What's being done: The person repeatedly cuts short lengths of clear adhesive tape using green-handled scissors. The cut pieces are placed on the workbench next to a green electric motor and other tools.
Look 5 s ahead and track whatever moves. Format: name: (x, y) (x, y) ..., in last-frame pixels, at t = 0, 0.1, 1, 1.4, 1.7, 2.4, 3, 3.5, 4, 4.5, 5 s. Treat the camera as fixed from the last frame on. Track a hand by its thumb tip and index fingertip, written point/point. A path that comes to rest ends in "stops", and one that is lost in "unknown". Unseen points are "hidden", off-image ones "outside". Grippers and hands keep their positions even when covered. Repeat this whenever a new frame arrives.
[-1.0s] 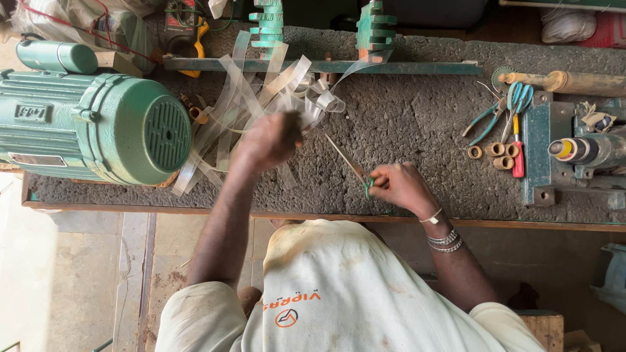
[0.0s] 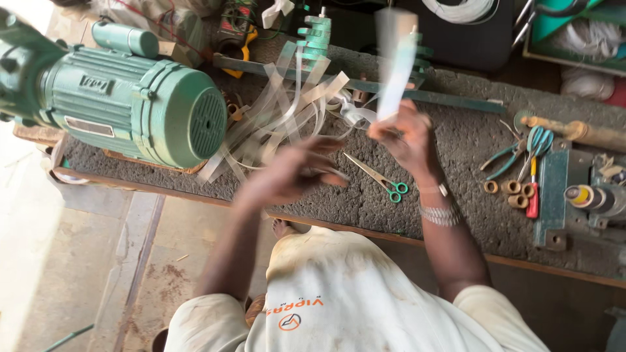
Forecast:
green-handled scissors: (377, 177) (377, 177) (377, 177) (377, 177) (377, 177) (377, 177) (377, 177) (377, 177) (377, 177) (391, 189) (376, 194)
translucent plastic tape strip: (396, 66) (398, 99) (379, 145) (376, 146) (373, 143) (326, 114) (316, 108) (376, 156) (366, 139) (357, 125) (360, 128)
left hand: (330, 160)/(343, 162) (372, 179)/(379, 172) (382, 117)/(399, 114) (381, 117)/(395, 120) (376, 112)/(390, 120) (275, 47)/(289, 47) (255, 48)/(270, 46) (370, 160)/(376, 147) (354, 154)/(350, 168) (348, 138)/(342, 155) (350, 141)/(342, 159)
right hand: (368, 137)/(373, 137) (372, 154)/(375, 152) (366, 171)/(364, 176) (358, 180)/(364, 179) (363, 177)/(367, 167) (383, 181)/(381, 177) (385, 178)/(381, 174) (384, 170)/(384, 165) (400, 173)/(403, 170) (412, 207)/(414, 203) (390, 231)/(375, 220)

